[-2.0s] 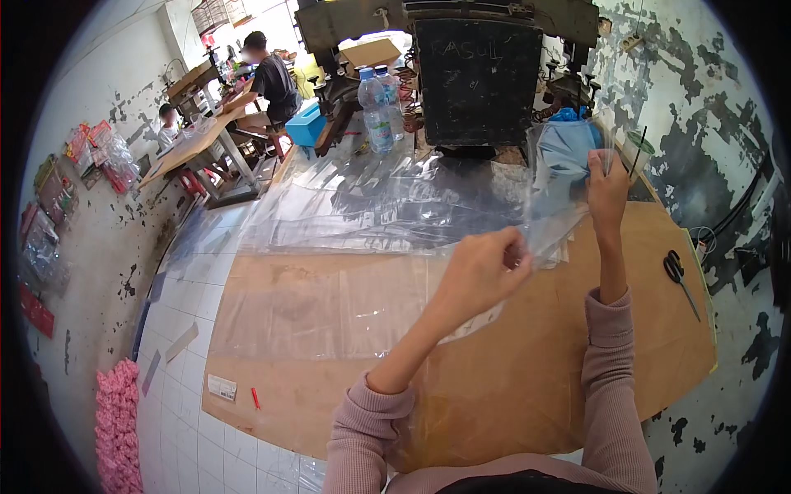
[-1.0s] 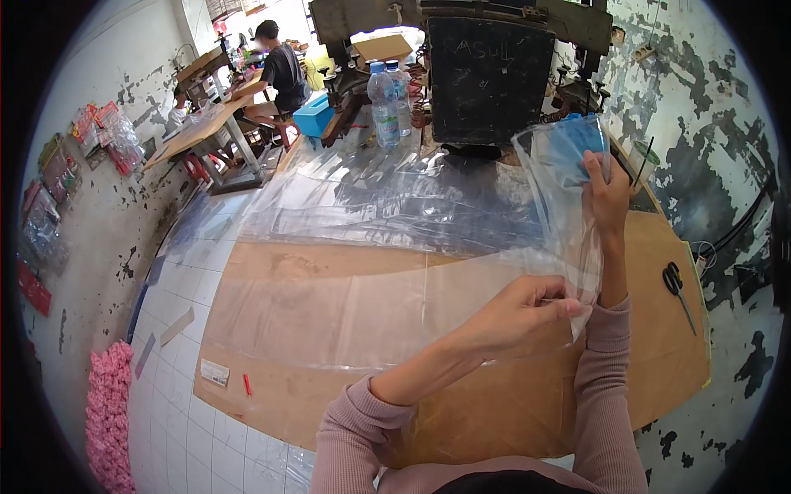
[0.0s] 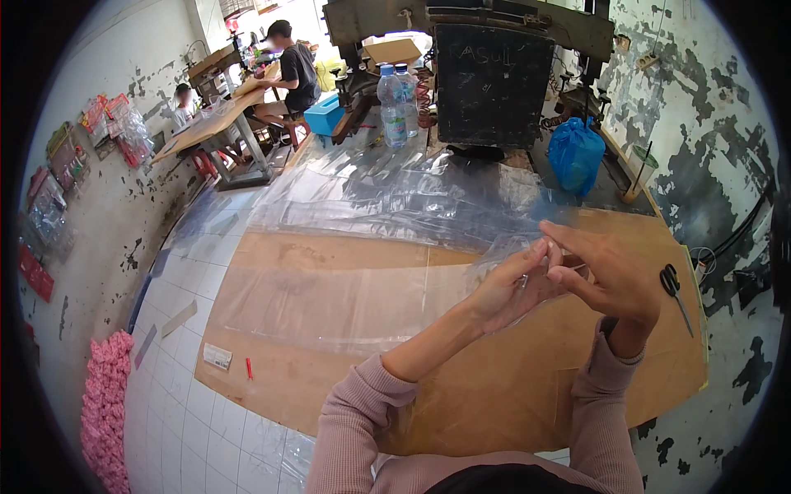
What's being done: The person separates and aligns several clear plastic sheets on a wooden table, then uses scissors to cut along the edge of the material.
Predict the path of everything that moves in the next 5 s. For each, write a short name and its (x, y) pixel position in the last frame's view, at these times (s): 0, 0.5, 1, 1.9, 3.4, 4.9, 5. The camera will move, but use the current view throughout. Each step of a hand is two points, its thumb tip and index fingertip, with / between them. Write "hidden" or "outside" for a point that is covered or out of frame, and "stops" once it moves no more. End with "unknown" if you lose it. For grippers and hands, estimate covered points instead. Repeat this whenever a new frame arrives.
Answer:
clear plastic sheet: (501, 266) (512, 288) (519, 294) (541, 315) (562, 319) (575, 325) (575, 326)
left hand: (537, 237)/(552, 262) (590, 309)/(585, 327) (314, 336)/(310, 338) (426, 364)/(433, 320) (486, 295)/(486, 283) (486, 294)/(487, 277) (479, 300)/(480, 281)
right hand: (554, 272)/(547, 217) (589, 272)/(579, 247) (677, 263)/(677, 257) (589, 300)/(587, 273) (500, 303)/(510, 308) (491, 298)/(509, 307) (486, 302)/(501, 311)

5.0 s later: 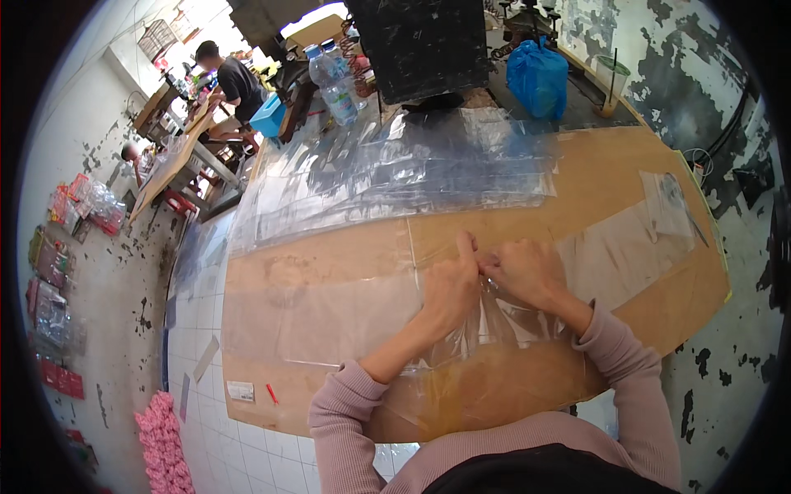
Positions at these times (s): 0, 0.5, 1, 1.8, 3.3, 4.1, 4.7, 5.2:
clear plastic sheet: (581, 266) (585, 286) (581, 290) (583, 299) (415, 280) (327, 195) (349, 187) (349, 187)
clear plastic sheet: (321, 319) (321, 319) (321, 319) (321, 319) hidden hidden (298, 288) (319, 282)
left hand: (471, 261)/(466, 242) (485, 269)/(477, 241) (480, 267)/(469, 250) (478, 291)/(478, 276) (291, 150)/(294, 167) (218, 190)/(203, 199) (430, 155)/(409, 174) (474, 201)/(454, 200)
right hand: (478, 263)/(497, 266) (488, 256)/(503, 250) (487, 257)/(499, 261) (478, 235)/(486, 241) (608, 342)/(604, 339) (446, 153)/(444, 136) (434, 222)/(429, 214) (477, 196)/(483, 190)

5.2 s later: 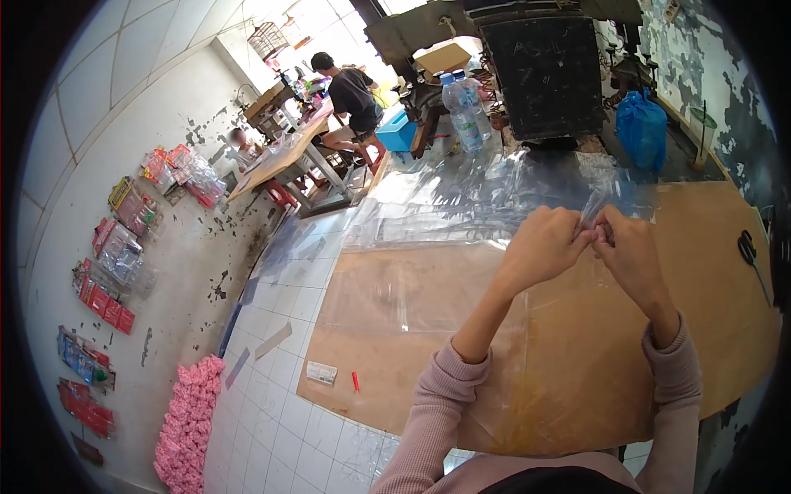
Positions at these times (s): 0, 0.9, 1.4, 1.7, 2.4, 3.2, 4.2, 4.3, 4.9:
clear plastic sheet: (445, 284) (504, 272) (557, 211) (557, 214) (546, 260) (592, 263) (616, 314) (614, 315) (629, 301)
left hand: (593, 233)/(576, 231) (618, 239)/(616, 231) (623, 229)/(613, 224) (628, 234)/(623, 229) (641, 288)/(632, 302) (370, 359)/(368, 358) (499, 317)/(501, 270) (508, 312)/(506, 263) (522, 290)/(517, 282)
right hand: (594, 230)/(600, 226) (705, 151)/(693, 144) (610, 224)/(619, 167) (619, 219)/(620, 166) (642, 225)/(634, 188) (733, 241)/(735, 245) unknown

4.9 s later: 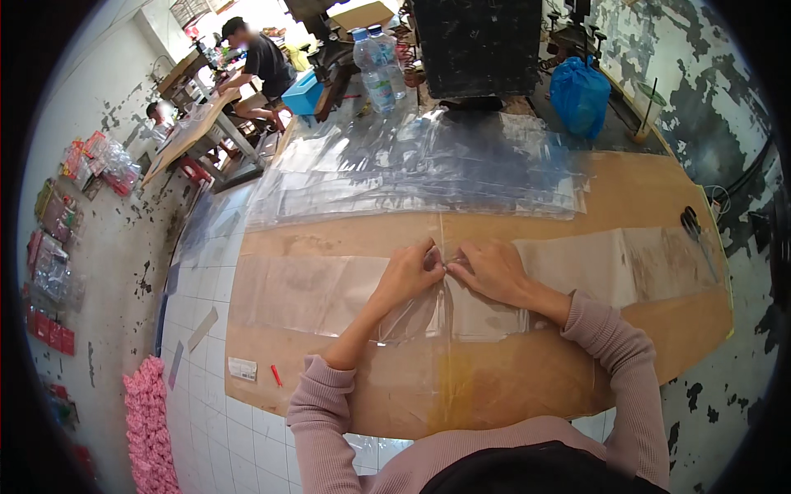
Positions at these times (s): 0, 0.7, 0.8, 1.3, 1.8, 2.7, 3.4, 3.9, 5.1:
clear plastic sheet: (562, 272) (569, 294) (572, 296) (571, 333) (512, 244) (326, 261) (419, 138) (405, 165) (438, 174)
clear plastic sheet: (315, 294) (315, 294) (315, 294) (326, 302) (315, 295) hidden hidden hidden (413, 271)
left hand: (442, 262)/(435, 253) (461, 250)/(441, 263) (463, 251)/(441, 266) (403, 208)/(400, 222) (445, 202)/(440, 212) (191, 178)/(202, 172) (276, 159)/(272, 163) (263, 140)/(268, 142) (538, 319)/(540, 258)
right hand: (455, 265)/(465, 252) (455, 299)/(458, 297) (455, 310)/(460, 308) (450, 382)/(452, 378) (507, 160)/(514, 165) (499, 361)/(462, 343) (532, 99)/(536, 79) (471, 187)/(476, 156) (544, 258)/(548, 264)

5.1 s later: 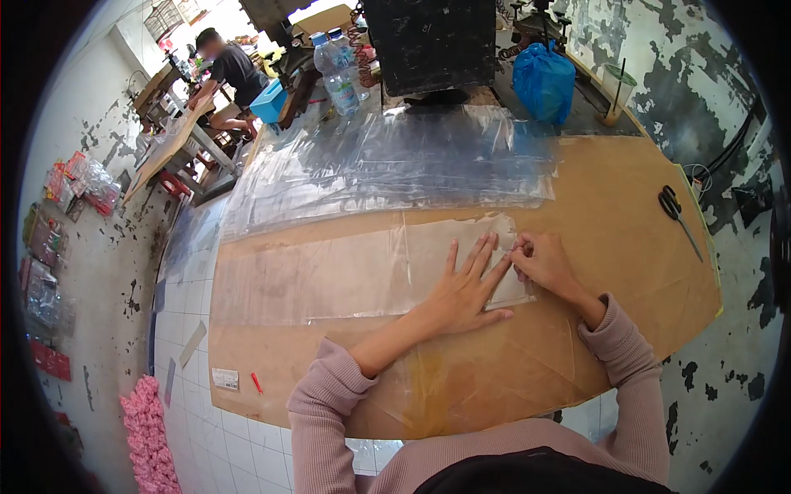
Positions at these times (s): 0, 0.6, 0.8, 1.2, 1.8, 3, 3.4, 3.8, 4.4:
clear plastic sheet: (377, 272) (362, 257) (354, 270) (352, 274) (400, 245) (386, 296) (410, 298) (399, 302) (395, 298)
left hand: (509, 311)/(506, 248) (491, 277)/(494, 260) (485, 264)/(483, 252) (447, 200)/(447, 197) (444, 233)/(438, 221) (203, 335)/(201, 335) (259, 306)/(246, 302) (482, 304)/(485, 293) (480, 304)/(481, 303)
right hand: (511, 249)/(516, 254) (552, 201)/(549, 206) (568, 192)/(558, 195) (518, 166)/(502, 144) (512, 76)/(540, 113) (590, 270)/(585, 268) (571, 238)/(594, 236) (535, 264)/(554, 256) (487, 331)/(479, 270)

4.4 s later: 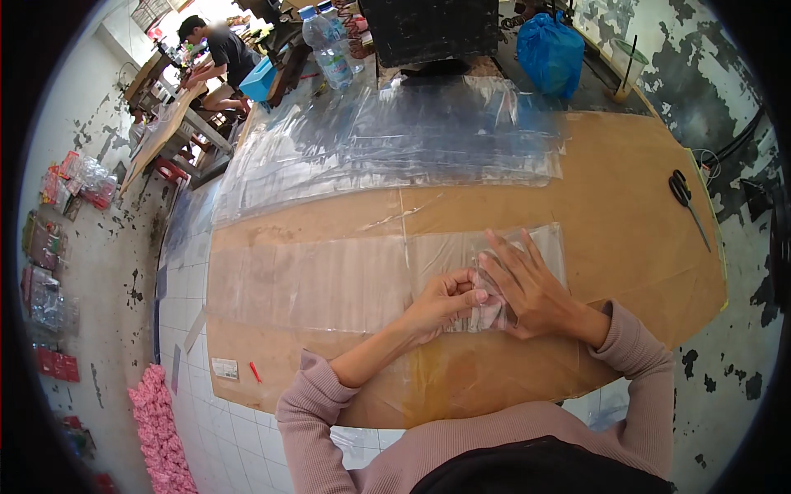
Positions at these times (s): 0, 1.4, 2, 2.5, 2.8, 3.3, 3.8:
clear plastic sheet: (395, 282) (355, 275) (353, 284) (374, 303) (375, 308) (434, 290) (431, 267)
left hand: (484, 288)/(486, 287) (480, 265)/(491, 267) (473, 274)/(484, 287) (493, 282)/(507, 289) (469, 306)/(477, 317) (383, 319)/(367, 278) (405, 317)/(409, 296)
right hand: (492, 316)/(484, 253) (516, 302)/(497, 271) (516, 313)/(509, 245) (520, 293)/(491, 252) (515, 262)/(536, 260) (704, 178)/(687, 199) (721, 183)/(722, 184)

